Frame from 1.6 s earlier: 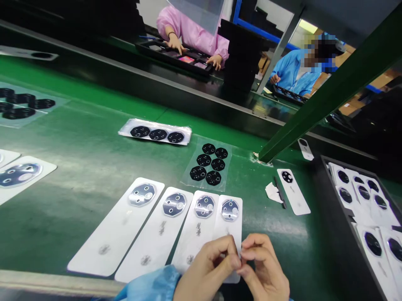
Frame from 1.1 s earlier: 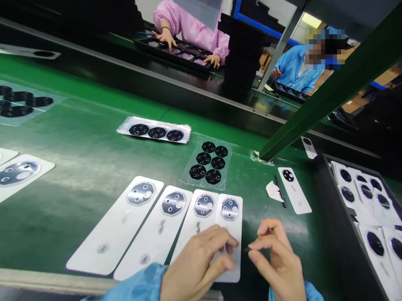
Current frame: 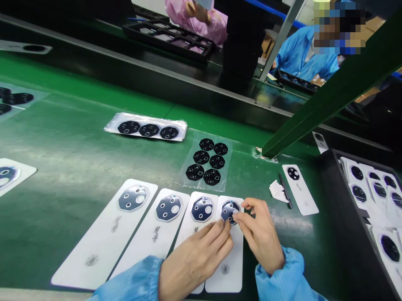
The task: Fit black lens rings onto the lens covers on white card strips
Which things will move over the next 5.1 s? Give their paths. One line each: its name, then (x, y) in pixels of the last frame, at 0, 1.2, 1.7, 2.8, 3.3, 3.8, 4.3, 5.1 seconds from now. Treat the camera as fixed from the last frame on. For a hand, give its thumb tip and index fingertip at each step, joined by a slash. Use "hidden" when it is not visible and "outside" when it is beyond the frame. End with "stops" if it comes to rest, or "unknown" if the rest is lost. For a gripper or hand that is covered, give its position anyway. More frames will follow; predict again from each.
small black adhesive piece: (232, 215) (230, 217) (230, 219) (229, 217) (241, 206) (239, 206) (224, 210) (226, 210)
left hand: (221, 245)/(229, 236) (221, 245)/(229, 235) (220, 244)/(230, 236) (218, 243)/(228, 236) (214, 234)/(223, 229) stops
right hand: (245, 218)/(234, 218) (242, 215)/(232, 219) (242, 215)/(233, 220) (240, 213)/(233, 218) (246, 205)/(242, 209) (246, 205)/(241, 209) (234, 208)/(226, 213) (236, 207)/(227, 214)

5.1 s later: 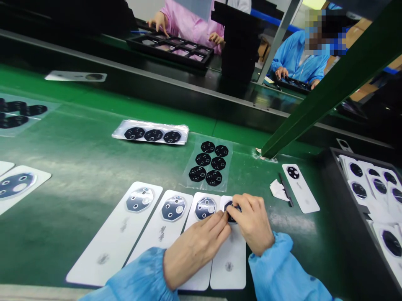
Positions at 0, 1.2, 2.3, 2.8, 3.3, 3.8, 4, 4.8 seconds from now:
small black adhesive piece: (227, 209) (230, 209) (241, 221) (235, 213) (225, 219) (211, 214) (203, 216) (201, 215)
left hand: (219, 231)/(227, 226) (219, 232)/(227, 227) (221, 239)/(226, 230) (190, 255)/(203, 242) (186, 243)/(199, 233) (187, 243)/(202, 232) (189, 242)/(201, 235) (188, 240)/(198, 236)
right hand: (238, 206)/(229, 213) (236, 207)/(231, 213) (241, 220)/(242, 228) (240, 217)/(236, 217) (226, 220)/(229, 219) (215, 213)/(212, 217) (215, 213)/(203, 218) (211, 211)/(202, 218)

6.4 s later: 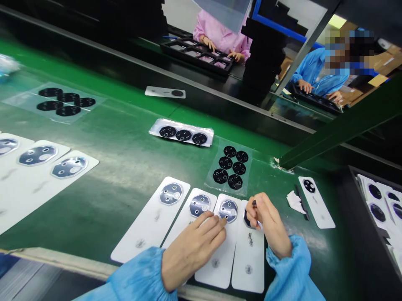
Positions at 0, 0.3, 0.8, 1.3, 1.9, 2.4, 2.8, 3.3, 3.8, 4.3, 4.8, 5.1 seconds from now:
small black adhesive piece: (254, 203) (247, 203) (243, 201) (224, 207) (222, 207) (222, 206) (224, 207) (247, 192) (238, 216) (223, 212) (211, 212) (196, 211)
left hand: (219, 234)/(224, 235) (213, 222)/(218, 223) (215, 223)/(219, 224) (215, 224)/(217, 224) (215, 224)/(218, 224) (213, 224)/(218, 224) (213, 224)/(218, 225) (213, 223)/(217, 226) (176, 232)/(190, 234) (174, 231)/(185, 231) (178, 232)/(188, 231) (179, 231)/(189, 231)
right hand: (259, 196)/(256, 211) (249, 201)/(251, 205) (246, 203)/(244, 203) (231, 205)/(225, 209) (232, 204)/(224, 211) (232, 203)/(225, 211) (231, 203)/(225, 211) (247, 195)/(244, 201) (242, 215)/(241, 221) (223, 212)/(224, 216) (212, 209)/(213, 213) (204, 208)/(196, 213)

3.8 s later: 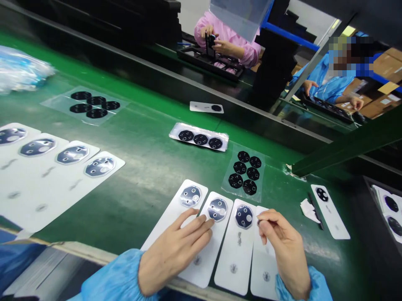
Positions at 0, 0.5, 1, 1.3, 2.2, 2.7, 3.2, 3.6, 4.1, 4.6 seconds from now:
small black adhesive piece: (258, 221) (242, 217) (231, 215) (215, 213) (213, 215) (213, 214) (235, 200) (234, 202) (230, 204) (224, 202)
left hand: (202, 234)/(212, 236) (200, 233)/(207, 233) (203, 233)/(209, 233) (204, 233)/(209, 233) (203, 233)/(210, 232) (204, 234)/(210, 232) (203, 227)/(208, 234) (200, 220)/(206, 221) (200, 223)/(206, 221) (202, 224)/(208, 222)
right hand: (263, 221)/(260, 226) (242, 217)/(243, 220) (232, 213)/(232, 217) (224, 211)/(216, 215) (222, 211)/(215, 217) (222, 211)/(216, 218) (237, 198)/(235, 207) (238, 200)/(237, 206) (234, 203)/(231, 206) (226, 204)/(224, 204)

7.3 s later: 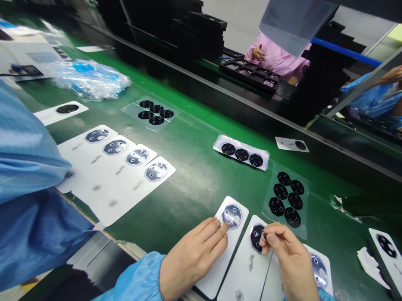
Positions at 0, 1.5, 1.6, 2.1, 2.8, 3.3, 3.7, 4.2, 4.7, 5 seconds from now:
small black adhesive piece: (265, 237) (226, 218) (227, 219) (228, 218) (248, 219) (235, 213) (233, 209) (225, 212) stops
left hand: (221, 241)/(226, 239) (222, 242)/(226, 241) (222, 243)/(226, 242) (221, 242)/(225, 241) (215, 222)/(221, 228) (218, 228)/(223, 227) stops
right hand: (269, 234)/(265, 236) (239, 217)/(229, 221) (240, 217)/(230, 221) (240, 216)/(231, 221) (252, 219)/(243, 217) (238, 216)/(236, 218) (237, 208)/(236, 213) (234, 212)/(227, 216) (234, 208)/(228, 214) (236, 208)/(228, 212)

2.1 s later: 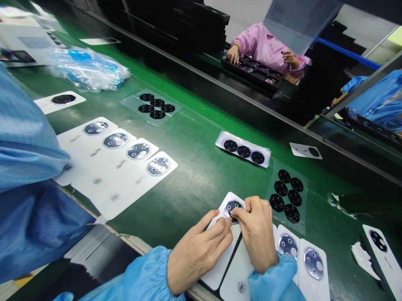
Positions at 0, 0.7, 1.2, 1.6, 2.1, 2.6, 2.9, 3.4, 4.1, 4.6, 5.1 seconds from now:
small black adhesive piece: (231, 213) (250, 214) (238, 209) (235, 205) (228, 207) (227, 206) (227, 205) (286, 198) (318, 203) (324, 208) hidden
left hand: (225, 236)/(227, 235) (219, 217)/(224, 223) (222, 222)/(226, 222) (222, 224)/(226, 222) (222, 224)/(225, 223) (221, 224)/(224, 224) (220, 224)/(224, 224) (220, 223)/(226, 227) (224, 225)/(230, 228) (231, 226)/(232, 228) outside/(316, 300)
right hand: (242, 211)/(233, 216) (255, 214)/(246, 213) (241, 211)/(239, 213) (240, 204)/(238, 209) (236, 208)/(229, 211) (237, 204)/(230, 210) (238, 203)/(231, 208) (290, 202)/(285, 204) (325, 220)/(311, 203) (330, 219)/(331, 197) (318, 248)/(318, 249)

